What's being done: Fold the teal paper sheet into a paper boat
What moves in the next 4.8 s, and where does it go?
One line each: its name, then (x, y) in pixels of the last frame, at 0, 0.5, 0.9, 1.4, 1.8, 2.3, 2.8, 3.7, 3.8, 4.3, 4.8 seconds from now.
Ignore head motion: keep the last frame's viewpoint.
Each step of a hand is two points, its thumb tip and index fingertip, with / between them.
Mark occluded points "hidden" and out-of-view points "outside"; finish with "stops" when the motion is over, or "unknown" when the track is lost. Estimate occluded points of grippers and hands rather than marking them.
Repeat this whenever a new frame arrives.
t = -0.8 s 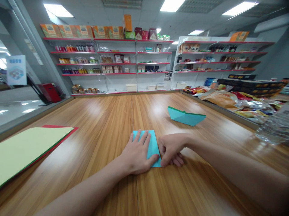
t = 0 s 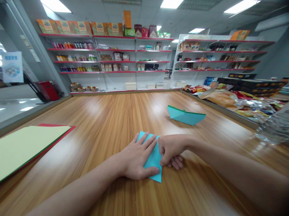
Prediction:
folded teal paper sheet: (149, 154) (149, 154) (149, 154) (149, 153) (144, 146) (141, 141) (157, 119) (135, 138) (135, 138) (141, 123) (141, 122)
right hand: (164, 166)/(170, 168) (164, 156)/(170, 158) (164, 148)/(168, 151) (159, 131)/(165, 137) (148, 131)/(147, 134) (145, 136)/(149, 146) (162, 116)/(163, 123) (140, 150)/(154, 171) (139, 151)/(154, 170) (148, 134)/(155, 151) (150, 139)/(154, 153)

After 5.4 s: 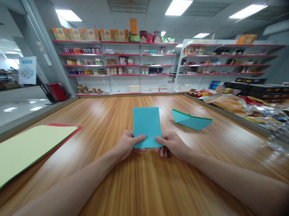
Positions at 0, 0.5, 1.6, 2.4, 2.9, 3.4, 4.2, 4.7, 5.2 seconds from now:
folded teal paper sheet: (147, 127) (149, 139) (152, 145) (151, 147) (149, 146) (148, 144) (142, 136) (141, 133) (142, 133)
left hand: (147, 136)/(148, 137) (147, 137)/(148, 139) (152, 144)/(150, 146) (152, 144)/(148, 148) (149, 140)/(146, 144) (146, 139)/(144, 144) (141, 133)/(140, 137) (139, 131)/(139, 133) (140, 132)/(140, 133)
right hand: (156, 137)/(157, 148) (155, 142)/(152, 146) (164, 126)/(167, 137) (162, 127)/(165, 139) (159, 132)/(163, 144) (156, 137)/(165, 153) (152, 147)/(160, 160) (152, 148)/(160, 160) (153, 154)/(161, 167)

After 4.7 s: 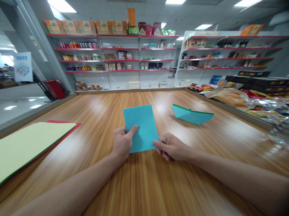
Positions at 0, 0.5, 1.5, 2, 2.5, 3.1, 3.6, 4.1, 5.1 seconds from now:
folded teal paper sheet: (141, 128) (142, 128) (147, 131) (153, 119) (153, 128) (155, 130) (147, 126) (159, 124) (137, 124)
left hand: (139, 126)/(139, 128) (140, 127)/(140, 128) (143, 126)/(140, 134) (141, 125)/(151, 136) (159, 141)/(156, 151) (164, 146)/(152, 161) (153, 140)/(140, 150) (161, 149)/(155, 167) (146, 128)/(147, 145)
right hand: (152, 143)/(161, 155) (153, 149)/(162, 162) (154, 151)/(165, 167) (157, 138)/(161, 157) (156, 161)/(169, 169) (164, 145)/(173, 153) (173, 112)/(175, 131) (160, 132)/(165, 151) (157, 133)/(157, 151)

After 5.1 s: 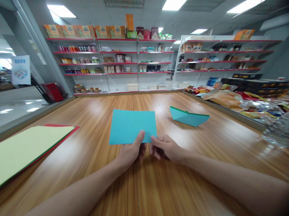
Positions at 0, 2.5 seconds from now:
folded teal paper sheet: (134, 127) (136, 145)
right hand: (153, 135)/(153, 153) (154, 143)/(164, 153)

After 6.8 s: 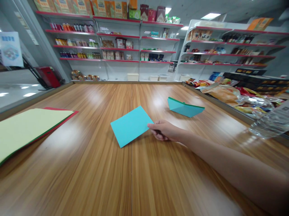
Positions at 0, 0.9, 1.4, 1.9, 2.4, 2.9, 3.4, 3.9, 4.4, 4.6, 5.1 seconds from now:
folded teal paper sheet: (132, 126) (133, 106) (136, 108) (148, 105) (150, 110) (150, 112) (147, 110) (146, 113) (144, 110) (146, 111) (140, 127)
right hand: (147, 125)/(155, 135) (149, 114)/(148, 129) (147, 117)/(151, 131) (151, 114)/(151, 127) (145, 121)/(148, 134) (146, 121)/(149, 135) (147, 118)/(150, 133) (147, 120)/(151, 133) (152, 113)/(153, 125) (154, 112)/(157, 122) (148, 117)/(150, 127)

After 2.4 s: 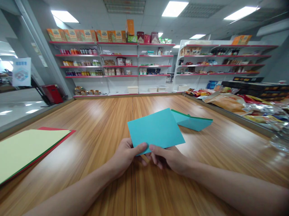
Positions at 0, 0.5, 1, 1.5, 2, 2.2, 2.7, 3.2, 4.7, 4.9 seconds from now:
folded teal paper sheet: (155, 131) (155, 133) (151, 130) (151, 133) (148, 130) (150, 132) (145, 153) (145, 166) (145, 166) (144, 161)
left hand: (148, 144)/(151, 154) (150, 147)/(151, 155) (151, 150)/(146, 165) (141, 136)/(144, 142) (142, 142)/(144, 139) (137, 135)/(145, 144) (142, 138)/(145, 141) (141, 136)/(137, 150) (140, 135)/(140, 146) (138, 133)/(138, 146)
right hand: (150, 145)/(156, 162) (152, 146)/(157, 163) (153, 141)/(157, 160) (153, 142)/(158, 160) (157, 134)/(160, 148) (160, 132)/(164, 144) (154, 139)/(156, 151) (157, 135)/(160, 149) (156, 138)/(157, 152) (153, 145)/(159, 159)

